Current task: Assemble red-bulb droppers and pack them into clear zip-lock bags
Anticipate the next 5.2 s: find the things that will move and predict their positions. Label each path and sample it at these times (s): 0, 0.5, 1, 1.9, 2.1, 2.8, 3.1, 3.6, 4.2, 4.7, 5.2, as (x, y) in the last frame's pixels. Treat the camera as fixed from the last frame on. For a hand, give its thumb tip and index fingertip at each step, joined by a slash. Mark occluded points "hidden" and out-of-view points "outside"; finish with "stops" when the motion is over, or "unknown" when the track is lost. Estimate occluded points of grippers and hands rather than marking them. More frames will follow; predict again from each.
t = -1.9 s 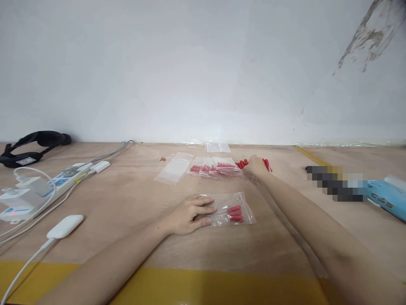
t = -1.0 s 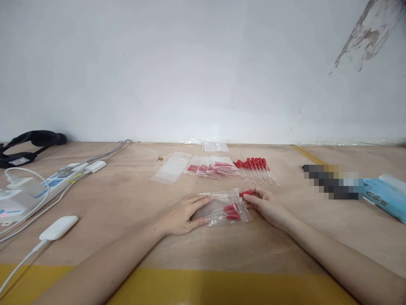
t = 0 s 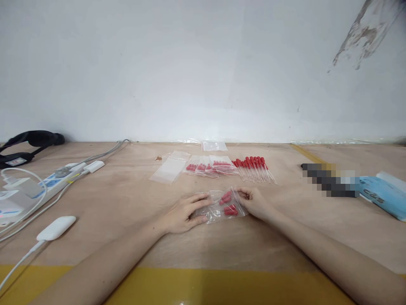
clear zip-lock bag: (221, 206) (222, 206) (222, 205) (223, 206) (223, 206) (220, 206) (221, 205) (224, 206) (213, 154) (208, 165) (210, 163)
clear zip-lock bag: hidden hidden hidden hidden hidden hidden hidden hidden (172, 167) (171, 168) (215, 203)
red-bulb dropper: hidden hidden hidden (251, 185) (245, 188) (223, 200) hidden hidden hidden hidden hidden
left hand: (206, 220)/(215, 202) (206, 219)/(214, 205) (206, 221)/(211, 208) (205, 219)/(213, 205) (205, 220)/(213, 203) (206, 219)/(215, 201) (207, 219)/(215, 201) (207, 220)/(215, 200) (171, 178)/(167, 171) (163, 175)/(167, 178) (198, 204)/(209, 195)
right hand: (232, 196)/(226, 197) (236, 202)/(238, 205) (239, 166)/(240, 164) (247, 183)/(258, 175) (244, 184)/(254, 181) (235, 197)/(236, 194) (237, 192)/(239, 187) (235, 199)/(238, 202) (220, 151)/(222, 152) (212, 172)/(215, 175) (249, 164)/(252, 167)

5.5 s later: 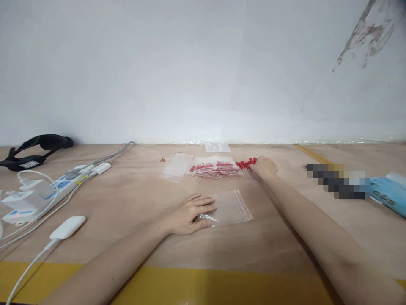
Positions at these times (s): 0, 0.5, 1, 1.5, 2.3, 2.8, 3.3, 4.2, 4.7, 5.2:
red-bulb dropper: hidden (260, 161) (258, 186) (258, 187) (244, 204) (241, 206) (236, 210) (231, 214) stops
right hand: (253, 165)/(256, 165) (257, 160)/(259, 165) (253, 183)/(262, 176) (265, 181)/(266, 177) (251, 207)/(254, 201) (251, 208)/(253, 203) (247, 210)/(245, 209) (245, 200)/(248, 200) (244, 170)/(247, 173) (244, 165)/(249, 169)

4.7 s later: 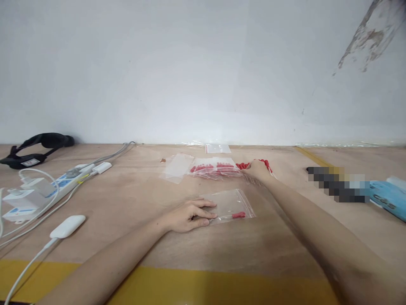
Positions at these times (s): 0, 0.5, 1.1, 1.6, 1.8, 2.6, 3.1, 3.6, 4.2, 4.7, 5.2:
red-bulb dropper: hidden (247, 166) (254, 189) (250, 198) (242, 203) (230, 210) (230, 210) (230, 210) (230, 210) (230, 210) hidden
red-bulb dropper: hidden hidden hidden hidden hidden hidden hidden (262, 184) (244, 200) (233, 203) (228, 206)
left hand: (209, 223)/(219, 217) (210, 222)/(220, 216) (211, 223)/(221, 208) (211, 222)/(220, 205) (211, 223)/(220, 204) (211, 223)/(220, 210) (210, 222)/(221, 209) (209, 222)/(219, 211) (209, 221)/(219, 202) stops
right hand: (244, 171)/(247, 174) (244, 166)/(249, 170) (253, 185)/(260, 182) (258, 200)/(256, 195) (250, 204)/(248, 202) (249, 190)/(248, 190) (239, 171)/(241, 171) (260, 178)/(264, 177) (251, 197)/(248, 194) (242, 201)/(243, 200) (245, 208)/(243, 206)

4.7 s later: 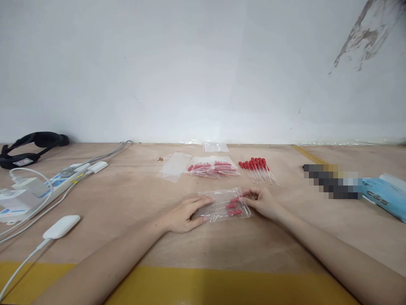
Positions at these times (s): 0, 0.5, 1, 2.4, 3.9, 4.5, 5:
red-bulb dropper: hidden hidden hidden (251, 189) (223, 203) stops
red-bulb dropper: hidden hidden hidden hidden hidden (243, 165) (253, 183)
right hand: (239, 199)/(240, 198) (242, 206)/(240, 204) (249, 177)/(250, 178) (247, 185)/(259, 181) (251, 176)/(251, 177) (243, 166)/(245, 171) (249, 181)/(260, 176)

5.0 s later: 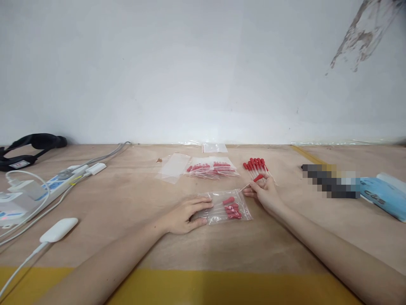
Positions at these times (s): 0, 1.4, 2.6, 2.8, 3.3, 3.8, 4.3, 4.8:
clear zip-lock bag: (225, 207) (224, 206) (226, 204) (242, 189) (232, 165) (219, 165) stops
clear zip-lock bag: hidden hidden (174, 167) (174, 167) (174, 167) (173, 169) (173, 169) (224, 209)
red-bulb dropper: (252, 184) (223, 200) hidden hidden hidden hidden hidden hidden
left hand: (206, 222)/(216, 206) (207, 222)/(216, 202) (207, 221)/(217, 205) (188, 189)/(190, 178) (173, 180)/(171, 175) (169, 178)/(169, 180) (171, 174)/(175, 173) (205, 222)/(210, 221)
right hand: (248, 182)/(258, 176) (234, 194)/(236, 195) (235, 192)/(236, 195) (254, 176)/(252, 176) (244, 161)/(244, 159) (245, 173)/(250, 180) (258, 170)/(261, 171) unknown

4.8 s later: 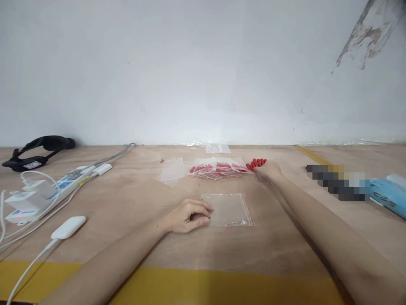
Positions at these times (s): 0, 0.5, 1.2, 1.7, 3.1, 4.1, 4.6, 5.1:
red-bulb dropper: hidden (260, 184) (243, 199) (241, 202) (230, 214) stops
red-bulb dropper: hidden hidden hidden hidden hidden hidden (260, 187) (246, 198)
left hand: (208, 222)/(213, 221) (209, 220)/(219, 210) (211, 221)/(219, 203) (211, 221)/(219, 202) (212, 225)/(218, 205) (210, 219)/(219, 208) (210, 218)/(218, 208) (210, 218)/(219, 202)

